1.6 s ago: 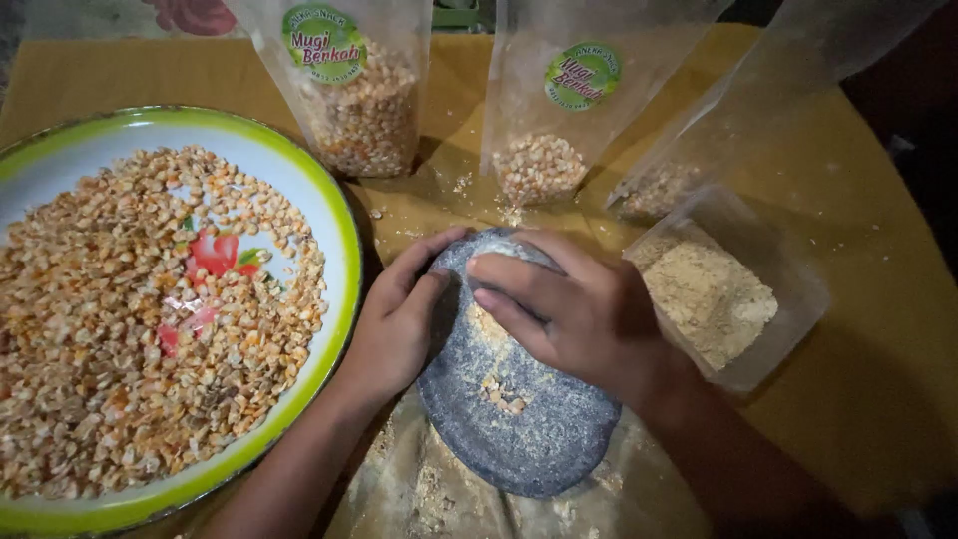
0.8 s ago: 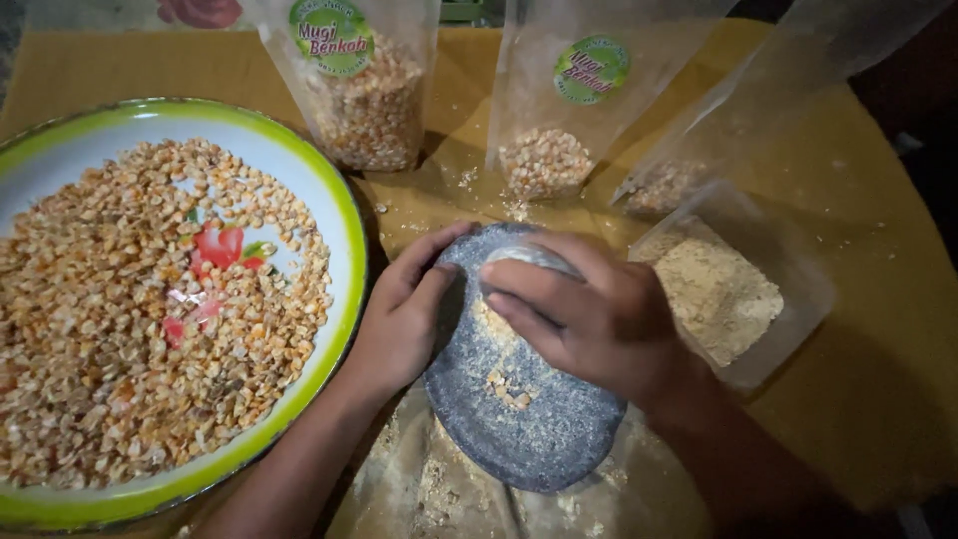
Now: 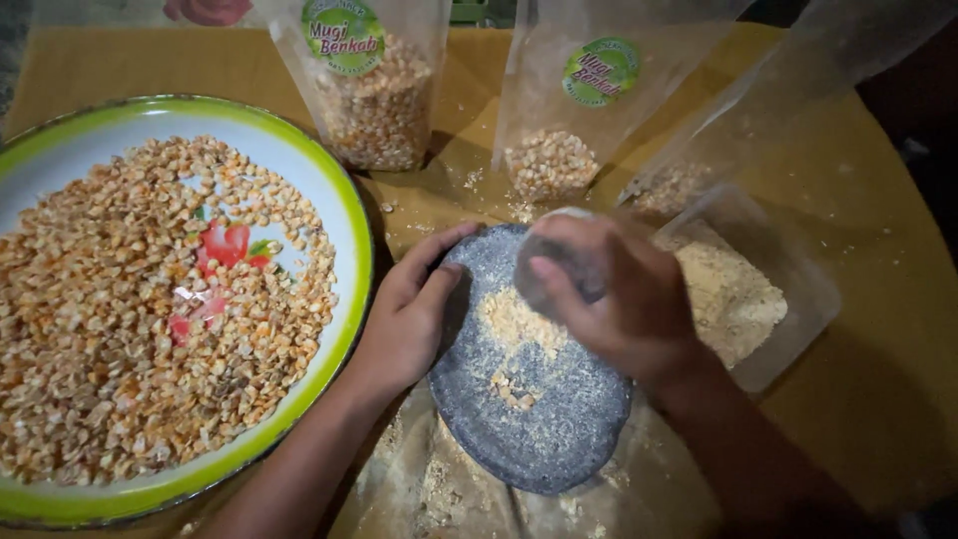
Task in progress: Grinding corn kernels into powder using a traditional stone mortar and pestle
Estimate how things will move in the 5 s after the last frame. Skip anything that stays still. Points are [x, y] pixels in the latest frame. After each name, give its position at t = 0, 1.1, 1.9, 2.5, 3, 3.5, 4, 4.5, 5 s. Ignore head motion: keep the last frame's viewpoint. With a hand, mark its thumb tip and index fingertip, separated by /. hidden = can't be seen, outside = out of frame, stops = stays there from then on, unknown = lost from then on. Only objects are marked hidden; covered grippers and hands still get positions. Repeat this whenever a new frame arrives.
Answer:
gray stone pestle: [560, 265] [525, 293] [549, 285] [510, 287] [550, 291] [568, 275] [555, 275] [556, 266] [548, 273]
right hand: [538, 267]/[551, 226] [491, 309]/[489, 288] [523, 294]/[544, 264] [475, 305]/[471, 283] [516, 310]/[529, 279] [542, 288]/[555, 259] [523, 289]/[528, 252] [516, 269]/[518, 245] [516, 301]/[534, 247]

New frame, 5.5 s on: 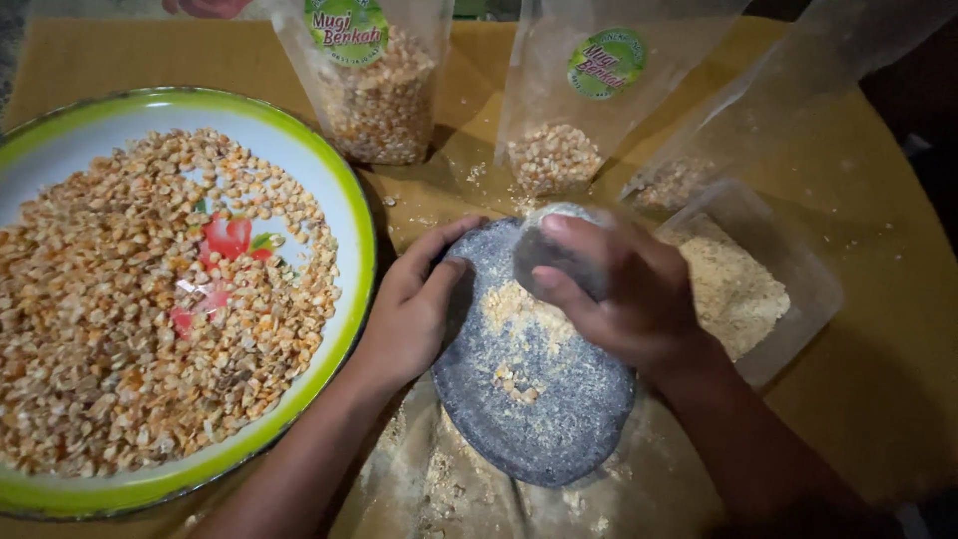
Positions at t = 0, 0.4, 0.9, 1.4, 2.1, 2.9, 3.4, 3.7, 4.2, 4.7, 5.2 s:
gray stone pestle: [564, 253] [542, 264] [518, 266] [527, 281] [585, 226] [543, 271] [554, 264] [577, 227] [529, 282] [538, 269] [553, 259]
right hand: [541, 269]/[564, 229] [512, 288]/[527, 254] [494, 291]/[478, 261] [501, 303]/[498, 283] [571, 226]/[568, 199] [511, 283]/[514, 253] [525, 271]/[540, 234] [555, 218]/[572, 184] [497, 307]/[507, 302] [504, 284]/[520, 267] [519, 267]/[527, 228]

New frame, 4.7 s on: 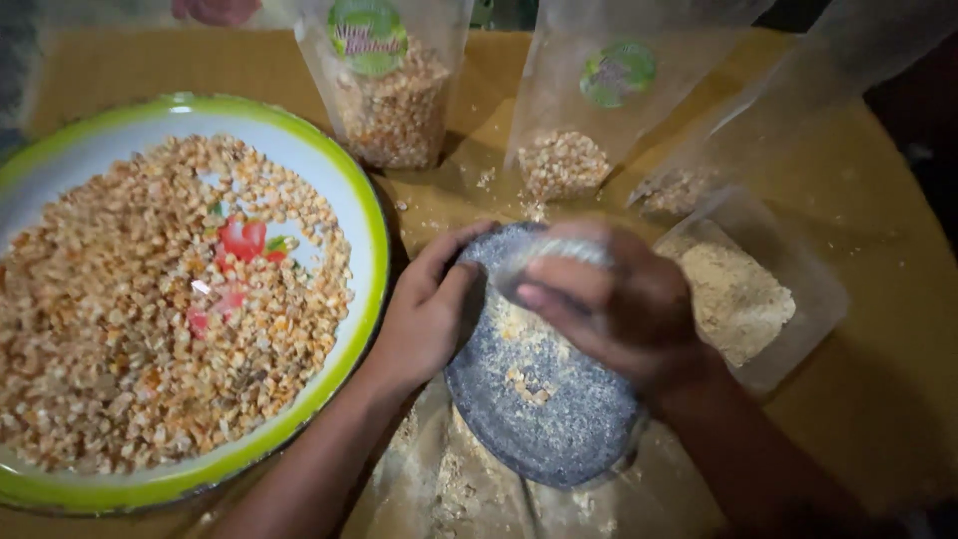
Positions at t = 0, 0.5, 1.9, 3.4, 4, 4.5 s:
gray stone pestle: [554, 274] [566, 264] [577, 267] [567, 304] [574, 306] [567, 302]
left hand: [470, 262]/[494, 221] [474, 265]/[497, 226] [453, 247]/[496, 223] stops
right hand: [519, 288]/[538, 271] [532, 272]/[542, 233] [543, 290]/[574, 234] [535, 321]/[542, 302] [548, 327]/[554, 314] [552, 309]/[567, 291]

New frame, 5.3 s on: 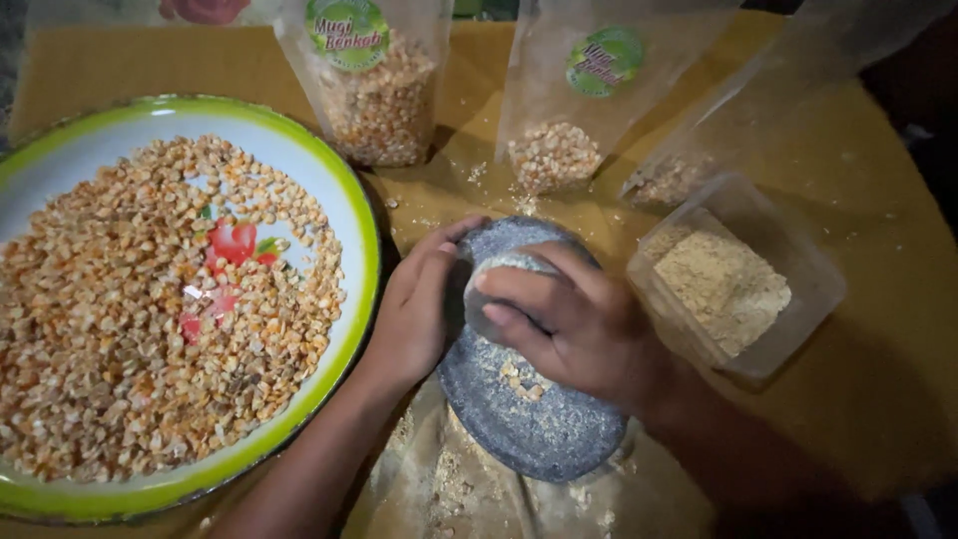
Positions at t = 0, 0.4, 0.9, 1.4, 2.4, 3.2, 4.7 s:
gray stone pestle: [512, 296] [535, 284] [536, 305] [558, 301] [538, 349] [567, 284] [542, 280]
left hand: [444, 246]/[484, 219] [447, 245]/[484, 221] [446, 245]/[483, 217] [445, 245]/[484, 219] [444, 241]/[485, 216] [446, 242]/[485, 216] [454, 264]/[486, 222]
right hand: [489, 311]/[488, 282] [517, 295]/[518, 262] [512, 323]/[513, 289] [506, 335]/[532, 293] [487, 386]/[498, 358] [528, 294]/[566, 273] [494, 298]/[508, 268]

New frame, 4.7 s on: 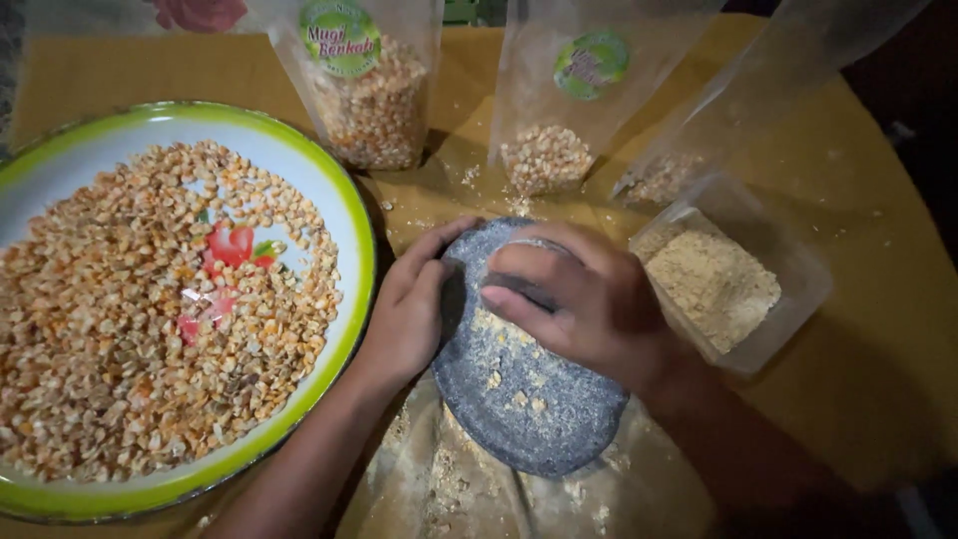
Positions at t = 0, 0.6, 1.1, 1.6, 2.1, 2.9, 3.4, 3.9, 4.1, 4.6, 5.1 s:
gray stone pestle: [531, 275] [543, 282] [545, 281] [534, 294] [548, 292] [545, 302] [559, 296] [546, 306] [558, 327] [575, 279] [559, 281]
right hand: [485, 294]/[498, 264] [501, 298]/[531, 269] [501, 296]/[526, 258] [489, 319]/[497, 290] [502, 310]/[518, 284] [501, 329]/[523, 303] [520, 319]/[541, 282] [500, 329]/[504, 306] [519, 366]/[533, 342] [568, 267]/[579, 239] [507, 330]/[534, 264]

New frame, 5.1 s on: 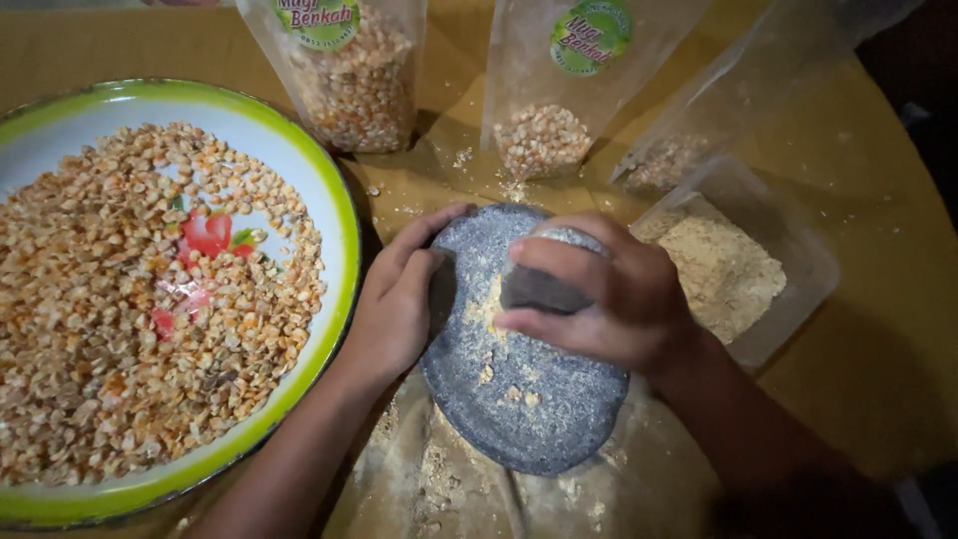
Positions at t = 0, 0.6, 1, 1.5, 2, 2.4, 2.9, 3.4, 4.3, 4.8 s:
gray stone pestle: [554, 273] [543, 271] [541, 283] [533, 286] [526, 289] [530, 285] [526, 289] [513, 286] [513, 289] [534, 284]
right hand: [499, 325]/[527, 255] [489, 304]/[506, 271] [487, 320]/[500, 279] [486, 319]/[489, 285] [476, 322]/[484, 289] [479, 320]/[485, 282] [467, 325]/[481, 286] [467, 321]/[470, 278] [471, 321]/[469, 290] [493, 320]/[499, 276]

